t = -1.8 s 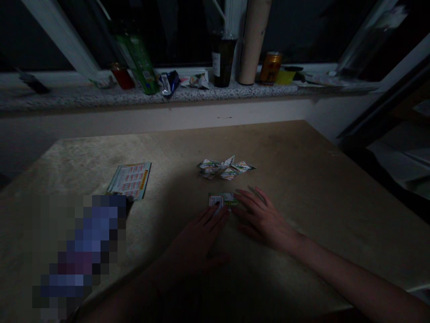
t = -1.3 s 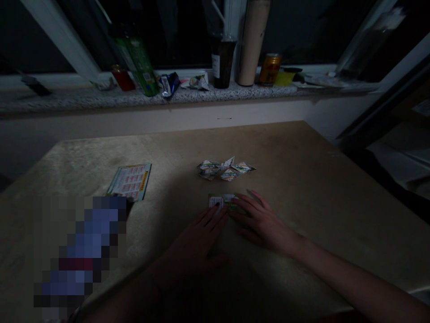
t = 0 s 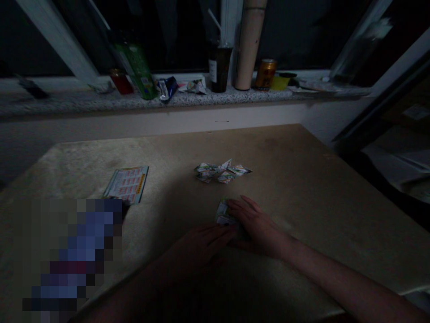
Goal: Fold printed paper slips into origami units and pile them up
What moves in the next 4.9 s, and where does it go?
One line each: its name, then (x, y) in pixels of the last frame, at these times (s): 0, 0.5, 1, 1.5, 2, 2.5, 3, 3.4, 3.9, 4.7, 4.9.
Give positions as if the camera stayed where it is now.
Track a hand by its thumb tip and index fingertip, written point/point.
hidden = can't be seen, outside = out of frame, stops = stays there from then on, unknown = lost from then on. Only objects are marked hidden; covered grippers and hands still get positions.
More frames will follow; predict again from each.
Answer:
green and white printed paper slip: (226, 214) (225, 215) (228, 218) (231, 212) (229, 209) (228, 216) (229, 220) (227, 223) (225, 215) (221, 212) (221, 212)
left hand: (222, 258)/(237, 235) (216, 240)/(226, 219) (213, 228)/(217, 209) (215, 232)/(223, 211) (228, 253)/(232, 219) (225, 251)/(228, 216) (220, 256)/(229, 219) (217, 240)/(225, 223) (218, 226)/(219, 218) (214, 216)/(213, 218) (214, 215)/(212, 213)
right hand: (232, 245)/(226, 214) (239, 232)/(223, 224) (245, 221)/(232, 211) (243, 215)/(235, 201) (240, 219)/(232, 213) (244, 227)/(229, 221) (245, 225)/(229, 215) (239, 235)/(229, 224) (233, 226)/(233, 223) (226, 214)/(232, 214) (224, 211)/(230, 211)

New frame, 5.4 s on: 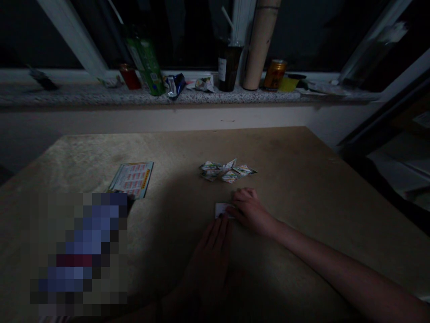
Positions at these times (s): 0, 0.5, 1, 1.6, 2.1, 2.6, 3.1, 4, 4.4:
left hand: (244, 271)/(235, 226) (241, 264)/(229, 222) (242, 267)/(229, 222) (240, 265)/(231, 219) (240, 264)/(233, 219) (241, 265)/(234, 219) (240, 267)/(236, 220) (234, 264)/(230, 221) (235, 263)/(230, 222)
right hand: (228, 209)/(232, 213) (229, 211)/(230, 212) (229, 210)/(234, 202) (228, 208)/(235, 203) (230, 205)/(235, 202) (234, 203)/(235, 202) (238, 208)/(234, 203) (246, 231)/(233, 224) (240, 239)/(229, 220)

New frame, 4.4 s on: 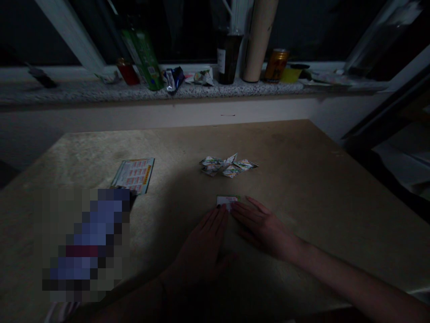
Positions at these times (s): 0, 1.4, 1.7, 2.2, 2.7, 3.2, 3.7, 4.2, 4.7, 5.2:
left hand: (235, 255)/(230, 216) (225, 244)/(222, 214) (229, 251)/(228, 217) (228, 250)/(227, 215) (230, 252)/(229, 216) (229, 250)/(229, 215) (224, 242)/(224, 211) (220, 237)/(227, 212) (222, 243)/(232, 219) (217, 229)/(222, 210)
right hand: (240, 232)/(229, 213) (240, 228)/(231, 215) (240, 229)/(231, 215) (239, 233)/(229, 215) (243, 226)/(235, 216) (246, 223)/(236, 217) (233, 215)/(222, 205) (233, 213)/(228, 185) (233, 217)/(221, 203) (231, 218)/(221, 209)

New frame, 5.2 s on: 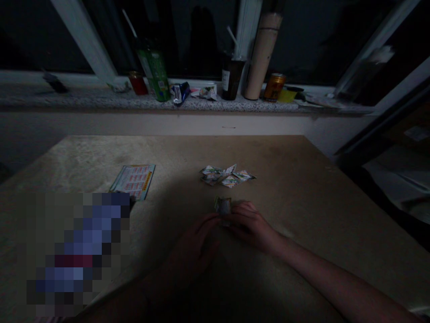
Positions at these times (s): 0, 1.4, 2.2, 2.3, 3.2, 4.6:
left hand: (216, 240)/(222, 220) (219, 263)/(227, 222) (220, 262)/(227, 223) (220, 262)/(227, 222) (223, 267)/(227, 224) (226, 269)/(227, 223)
right hand: (230, 229)/(220, 219) (231, 220)/(228, 216) (226, 208)/(229, 211) (227, 208)/(229, 211) (228, 208)/(228, 208) (235, 224)/(229, 219)

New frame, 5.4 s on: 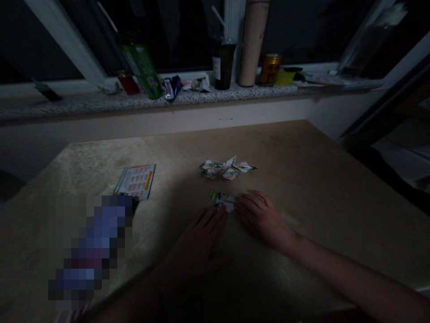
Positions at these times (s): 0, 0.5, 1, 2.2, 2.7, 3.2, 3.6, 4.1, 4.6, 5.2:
green and white printed paper slip: (224, 201) (225, 201) (226, 200) (224, 201) (225, 207) (222, 214) (223, 215) (227, 214) (226, 212) (222, 217)
right hand: (240, 216)/(232, 208) (242, 218)/(236, 209) (239, 222)/(232, 210) (244, 218)/(235, 214) (239, 245)/(227, 237) (241, 235)/(225, 218) (241, 228)/(230, 217) (242, 223)/(230, 210) (239, 220)/(233, 209) (235, 228)/(233, 219)

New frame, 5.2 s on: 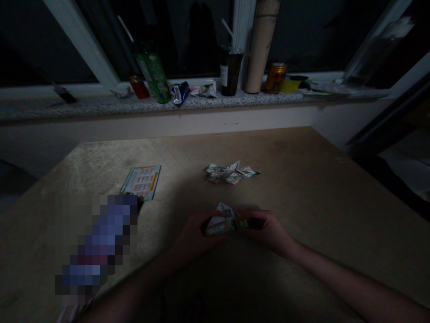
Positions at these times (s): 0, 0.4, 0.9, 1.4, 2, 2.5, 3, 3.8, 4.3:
left hand: (225, 237)/(225, 216) (224, 231)/(225, 221) (224, 235)/(226, 224) (224, 233)/(225, 215) (223, 225)/(225, 241) (228, 235)/(223, 246) (224, 229)/(222, 244) (221, 225)/(220, 246) (216, 222)/(219, 242)
right hand: (238, 232)/(235, 223) (238, 231)/(237, 227) (238, 225)/(240, 225) (239, 227)/(241, 219) (237, 231)/(235, 223) (235, 230)/(235, 239) (230, 230)/(234, 239) (230, 226)/(234, 233) (241, 214)/(236, 234)

